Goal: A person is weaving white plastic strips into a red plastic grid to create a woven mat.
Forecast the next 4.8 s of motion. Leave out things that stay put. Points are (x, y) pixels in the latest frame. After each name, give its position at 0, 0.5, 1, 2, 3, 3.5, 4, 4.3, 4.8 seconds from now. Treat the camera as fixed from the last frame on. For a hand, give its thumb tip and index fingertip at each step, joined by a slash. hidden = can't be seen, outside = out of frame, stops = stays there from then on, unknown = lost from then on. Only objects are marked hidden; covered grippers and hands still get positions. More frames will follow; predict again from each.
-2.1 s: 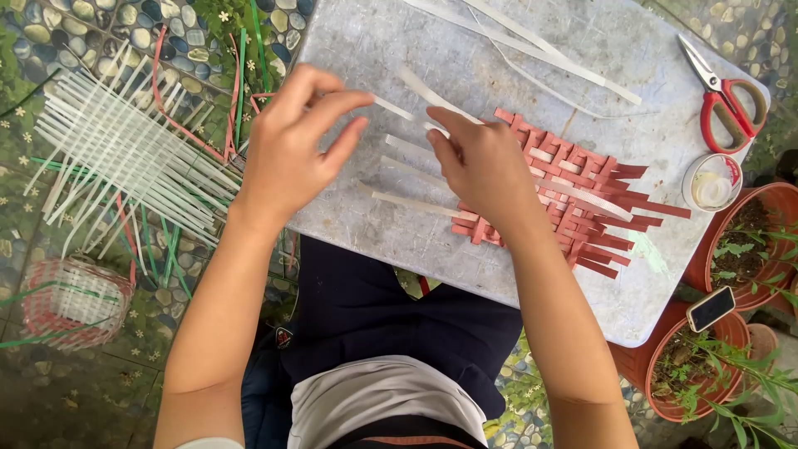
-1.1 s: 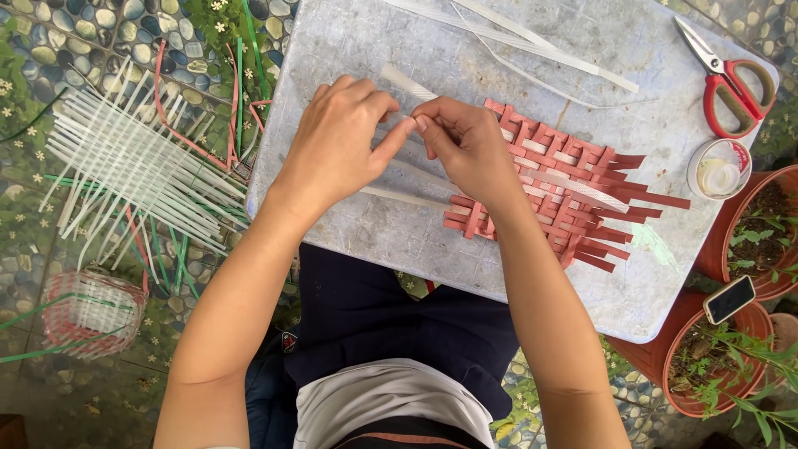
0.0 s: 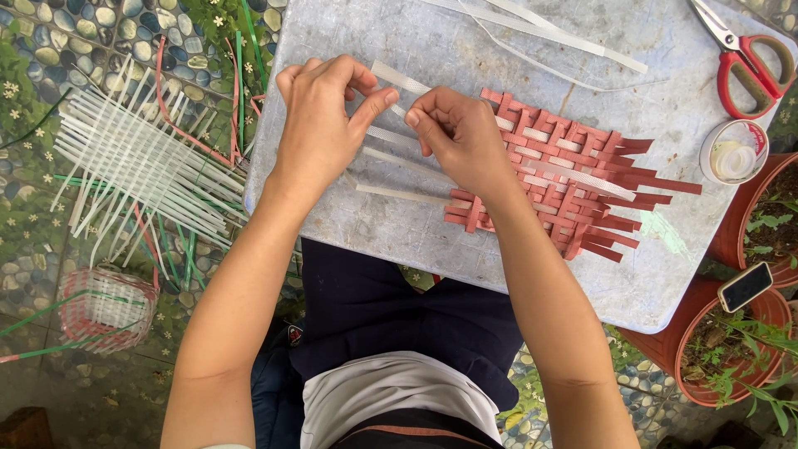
left hand: (398, 95)/(371, 93) (419, 108)/(409, 114) (410, 102)/(398, 116) (403, 106)/(383, 126) (377, 89)/(387, 106) (369, 90)/(378, 103) (376, 47)/(370, 53) (385, 61)/(400, 68) (394, 65)/(390, 53)
right hand: (410, 113)/(413, 130) (412, 108)/(415, 126) (433, 114)/(416, 113) (405, 115)/(407, 127) (408, 115)/(410, 130) (416, 121)/(401, 108) (437, 74)/(434, 61) (417, 85)/(411, 94) (426, 83)/(419, 91)

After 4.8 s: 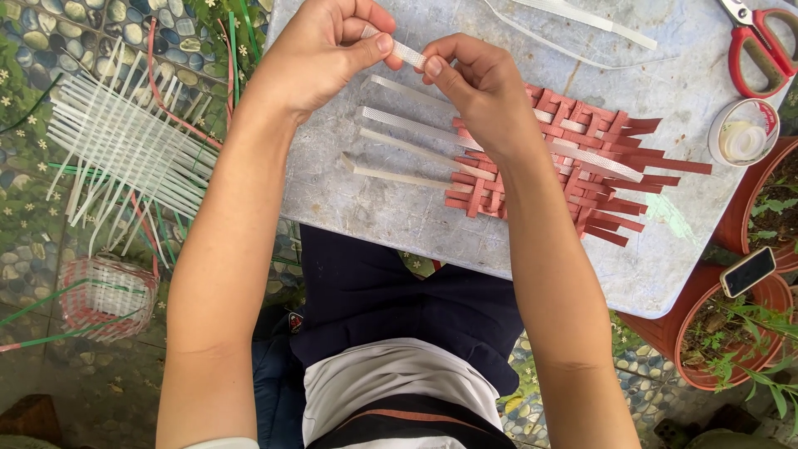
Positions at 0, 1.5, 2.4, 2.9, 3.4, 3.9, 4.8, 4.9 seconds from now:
left hand: (392, 41)/(388, 28) (431, 38)/(426, 83) (420, 39)/(401, 76) (416, 46)/(390, 81) (391, 15)/(399, 33) (384, 32)/(371, 64) (282, 77)/(308, 61) (281, 76)/(308, 67)
right hand: (427, 60)/(419, 68) (433, 55)/(426, 69) (430, 56)/(432, 74) (424, 63)/(425, 79) (425, 64)/(435, 62) (422, 60)/(417, 47) outside (648, 292)/(635, 271)

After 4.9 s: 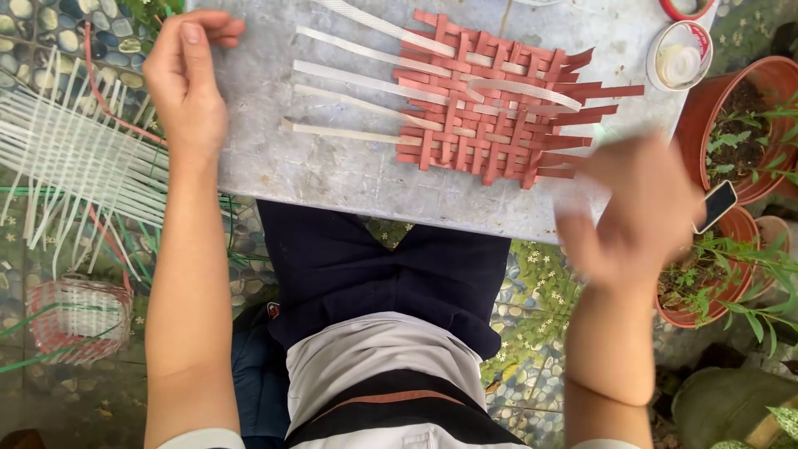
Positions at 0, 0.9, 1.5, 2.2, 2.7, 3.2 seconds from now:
red and white woven mat: (486, 102) (479, 99) (537, 124) (590, 148) (584, 124) (576, 95)
left hand: (190, 26)/(225, 22) (139, 27)/(199, 23) (132, 29)/(194, 24) (130, 27)/(189, 23) (138, 31)/(195, 26) (128, 33)/(183, 19)
right hand: (579, 190)/(570, 178) (504, 68)/(575, 97) unknown

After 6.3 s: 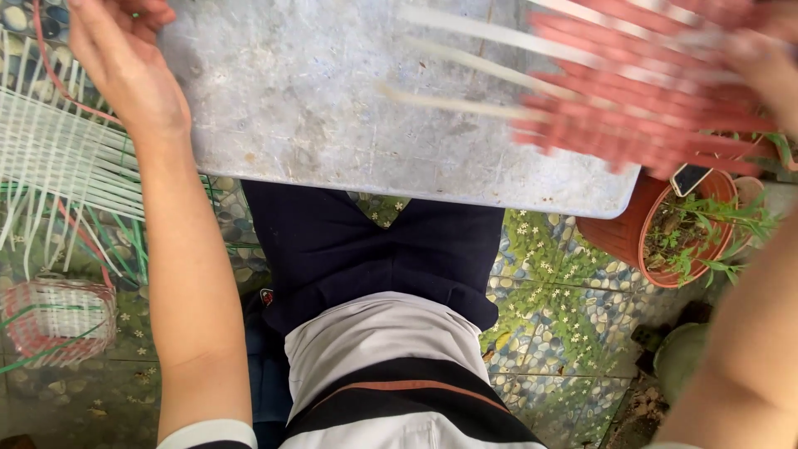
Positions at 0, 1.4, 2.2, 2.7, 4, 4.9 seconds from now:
red and white woven mat: (630, 81) (486, 63) stops
bunch of white plastic strips: hidden outside outside outside hidden (168, 8)
left hand: (86, 15)/outside outside outside outside outside outside

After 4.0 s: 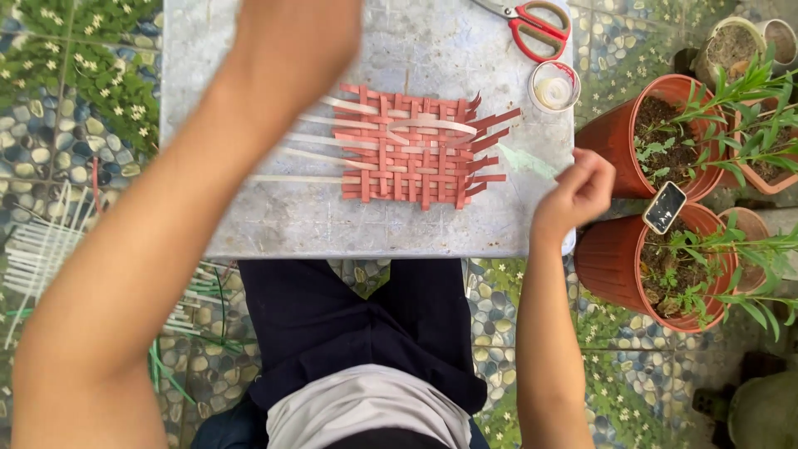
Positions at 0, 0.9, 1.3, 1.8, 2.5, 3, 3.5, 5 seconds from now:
bunch of white plastic strips: hidden (146, 132) (195, 102) (235, 105) stops
single white plastic strip: hidden (582, 230) (489, 278) (574, 311) (509, 271) (502, 247) (542, 258) (484, 259)
left hand: (359, 12)/(375, 25) (150, 127)/(184, 124) (204, 95)/(210, 96) (215, 116)/(200, 98) (418, 296)/(405, 316) (449, 315)/(434, 320) (433, 280)/(442, 277) (400, 234)/(403, 229)
right hand: (584, 158)/(569, 156) (556, 265)/(533, 255) (496, 292)/(485, 305) (539, 280)/(519, 278) (494, 272)/(469, 281) (513, 235)/(495, 241) (593, 232)/(592, 199) (520, 224)/(499, 212)

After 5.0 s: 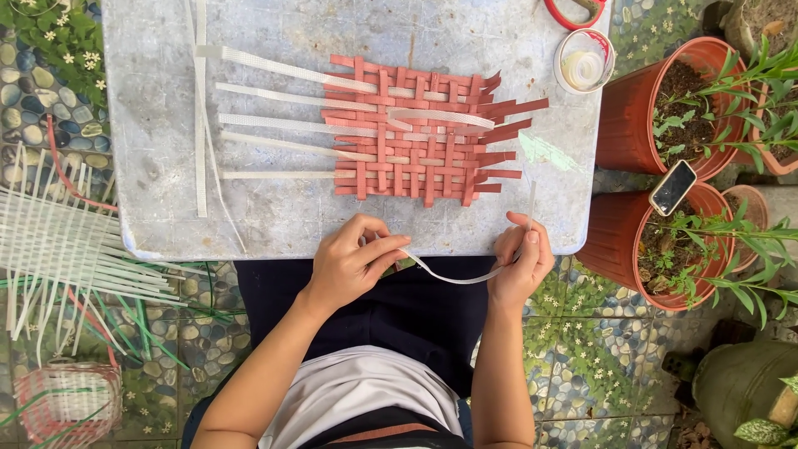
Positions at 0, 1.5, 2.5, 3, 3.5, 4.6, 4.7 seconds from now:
single white plastic strip: (493, 273) (492, 274) (490, 341) (487, 302) (482, 305) (414, 290) (412, 267)
left hand: (402, 246)/(406, 240) (398, 250)/(401, 248) (384, 226)/(386, 215) (362, 164)/(367, 171) (367, 155)/(369, 170) (361, 158)/(365, 166) (359, 159)/(362, 171)
right hand: (533, 232)/(510, 216) (563, 250)/(564, 224) (414, 277)/(410, 262) (405, 225)/(398, 209) (400, 216)/(394, 203) (399, 290)/(407, 257) (426, 301)/(425, 271)

